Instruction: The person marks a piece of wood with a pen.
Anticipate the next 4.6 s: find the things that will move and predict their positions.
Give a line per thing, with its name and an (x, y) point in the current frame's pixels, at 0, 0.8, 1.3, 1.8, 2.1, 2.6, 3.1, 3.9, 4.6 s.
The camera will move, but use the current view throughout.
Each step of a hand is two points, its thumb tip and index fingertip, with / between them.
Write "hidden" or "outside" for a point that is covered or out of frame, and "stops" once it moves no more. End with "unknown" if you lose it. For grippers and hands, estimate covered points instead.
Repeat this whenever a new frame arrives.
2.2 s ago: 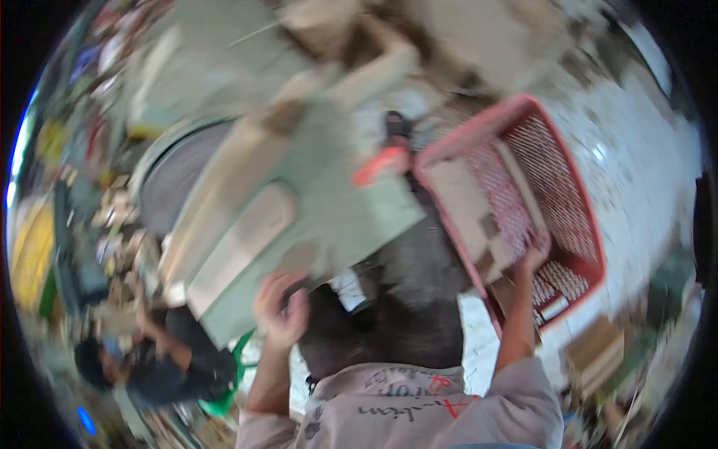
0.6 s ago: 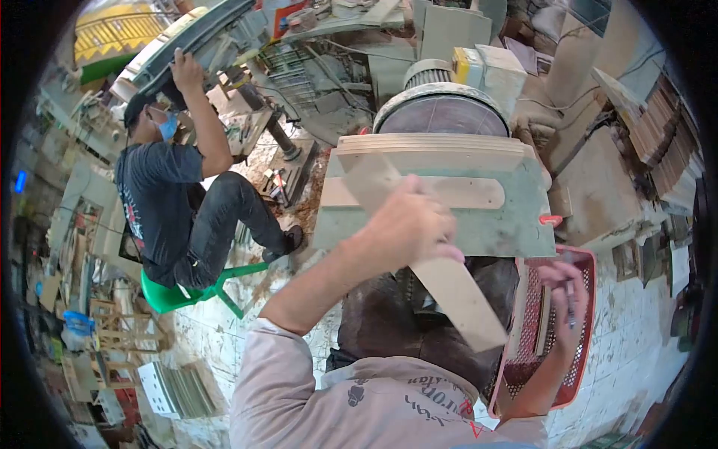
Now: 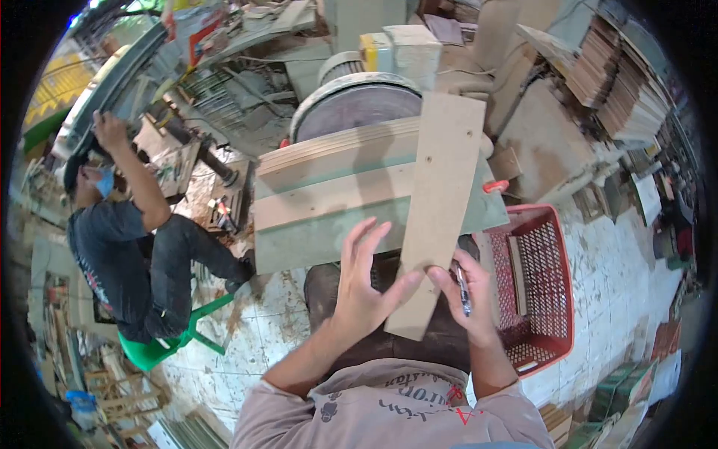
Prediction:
rectangular wooden slat: (438, 213) (375, 231) (367, 234) stops
wooden template with rounded end: (353, 191) (353, 191) (353, 191) (346, 194) (345, 193) (350, 192) (363, 196) (362, 227) (366, 226)
clear and black pen: (463, 291) (509, 262) (475, 211) (457, 192) (461, 185) (501, 191) (501, 193) (500, 221) (503, 222)
left hand: (415, 277)/(387, 225) (334, 268)/(348, 226) (294, 224)/(284, 201) (256, 222)/(254, 212) (254, 220)/(254, 213) (233, 225)/(238, 213) (233, 224)/(238, 214) (261, 250)/(269, 243) (264, 250)/(271, 245)
right hand: (433, 271)/(435, 245) (501, 236)/(507, 221) (458, 198)/(466, 182) (440, 184)/(442, 173) (444, 175)/(448, 167) (481, 174)/(481, 164) (485, 175)/(480, 168) (484, 206)/(481, 197) (488, 208)/(484, 198)

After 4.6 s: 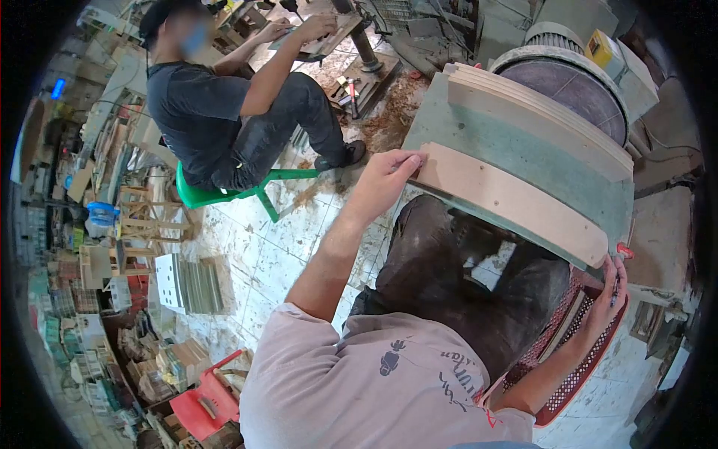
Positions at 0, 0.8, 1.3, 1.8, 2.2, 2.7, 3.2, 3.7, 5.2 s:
wooden template with rounded end: (518, 201) (516, 200) (534, 213) (538, 209) (532, 206) (517, 199) (518, 197) (520, 197) (525, 202)
clear and black pen: (615, 290) (610, 288) (609, 285) (609, 284) (607, 284) (602, 256) (602, 249) (601, 243) (604, 238)
left hand: (417, 159)/(424, 157) (408, 159)/(415, 153) (407, 157)/(412, 151) (404, 157)/(407, 150) (407, 159)/(408, 149) (434, 194)/(454, 165) stops
right hand: (615, 268)/(615, 256) (610, 264)/(611, 253) (610, 262)/(611, 253) (611, 260)/(612, 251) (607, 257)/(612, 248) (588, 270)/(597, 230) (591, 265)/(598, 229) (592, 266)/(599, 234) (589, 263)/(600, 237)

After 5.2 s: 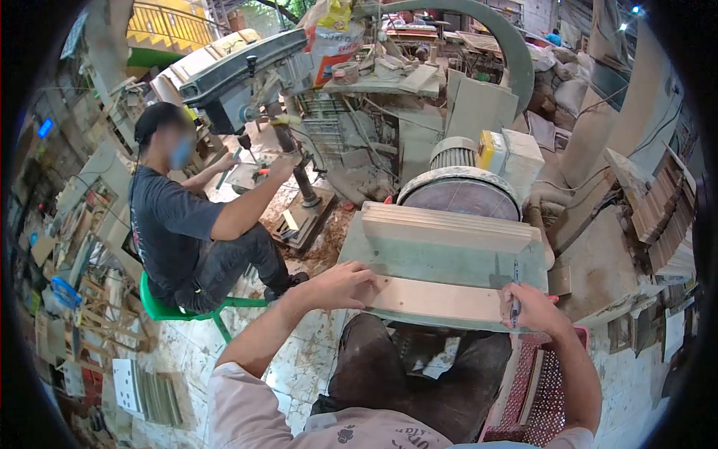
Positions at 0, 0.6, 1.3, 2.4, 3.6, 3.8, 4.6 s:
clear and black pen: (515, 297) (515, 297) (528, 314) (535, 315) (507, 299) (509, 301) (532, 309)
left hand: (360, 309)/(374, 281) (356, 308)/(374, 282) (345, 284)/(345, 276) (345, 290)/(343, 267) (343, 304)/(354, 280) (345, 305)/(355, 280) (345, 287)/(345, 278)
right hand: (507, 322)/(510, 299) (508, 322)/(512, 298) (515, 306)/(524, 303) (521, 307)/(527, 302) (500, 322)/(497, 294) (499, 325)/(497, 296) (525, 303)/(524, 300)

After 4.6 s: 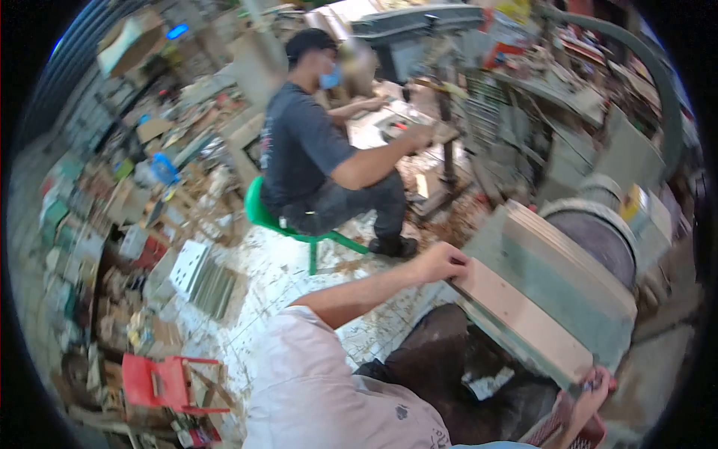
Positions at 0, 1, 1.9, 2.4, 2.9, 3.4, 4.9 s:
rectangular wooden slat: (525, 323) (537, 327) (534, 335) stops
wooden template with rounded end: (530, 317) (541, 325) (537, 333) stops
clear and black pen: (592, 383) (610, 374) (608, 376) (611, 372) (613, 366) (612, 362) (607, 379)
left hand: (465, 273)/(467, 265) (548, 341)/(562, 324) (558, 370)/(578, 352) (555, 375)/(577, 355) stops
right hand: (591, 374)/(592, 370) (614, 361)/(612, 348) (612, 366)/(612, 354) (601, 359)/(603, 355) (601, 353)/(599, 354) (598, 350)/(597, 353) (598, 362)/(596, 366)

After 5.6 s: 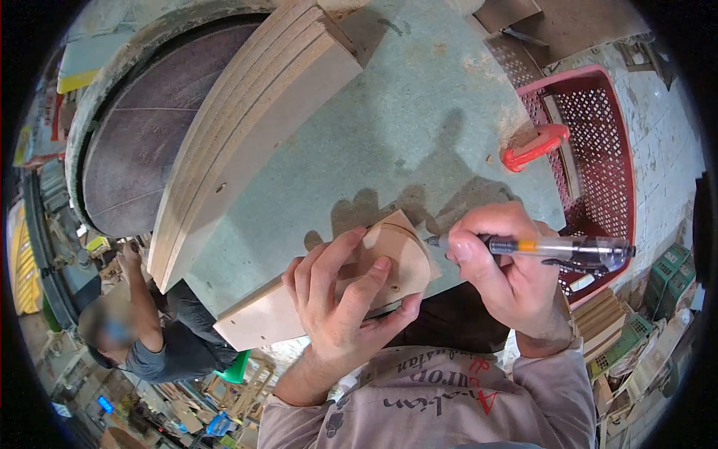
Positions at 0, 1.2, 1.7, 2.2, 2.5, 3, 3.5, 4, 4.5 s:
clear and black pen: (533, 247) (524, 252) (527, 260) (535, 303) (517, 318) (508, 316) (518, 287) (518, 297) (523, 252)
right hand: (451, 245)/(462, 236) (444, 260)/(452, 243) (449, 265)/(459, 250) (463, 296)/(481, 278) (450, 307)/(466, 293) (438, 308)/(456, 294) (443, 282)/(461, 266) (441, 292)/(459, 283) (436, 258)/(453, 241)

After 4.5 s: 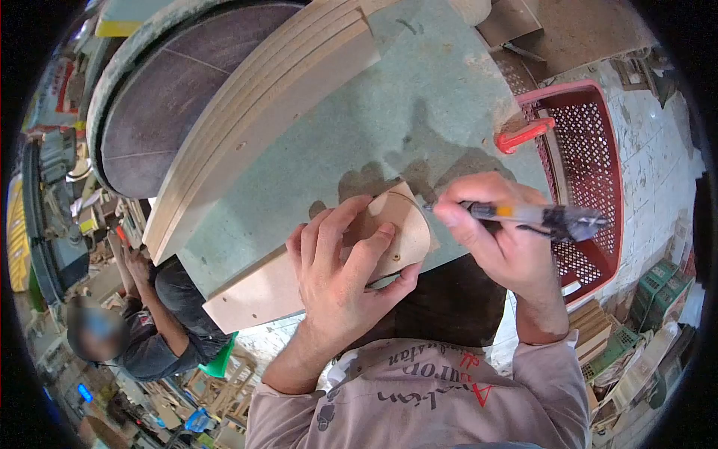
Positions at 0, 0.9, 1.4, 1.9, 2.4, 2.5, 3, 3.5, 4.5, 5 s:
rectangular wooden slat: (321, 263) (321, 263) (307, 267) (306, 313) (290, 328) (292, 327) (300, 328) (318, 343) (604, 183) (571, 180)
wooden template with rounded end: (321, 266) (277, 196) (261, 195) stops
clear and black pen: (516, 214) (565, 200) (572, 193) (537, 306) (411, 371) (412, 368) (415, 370) (440, 380) (602, 321) (589, 244)
left hand: (403, 265)/(392, 233) (331, 215)/(316, 168) (331, 300)/(296, 260) (329, 354)/(239, 340) (323, 426)/(203, 374) (321, 434)/(203, 377) (287, 415)/(217, 382) (298, 417)/(236, 377) (595, 277)/(609, 221) (458, 256)/(461, 246)
right hand: (439, 219)/(454, 205) (517, 179)/(514, 166) (543, 171)/(518, 158) (519, 294)/(500, 261) (378, 369)/(370, 349) (375, 365)/(371, 347) (381, 367)/(373, 351) (402, 384)/(402, 361) (609, 299)/(609, 287) (586, 226)/(584, 228)

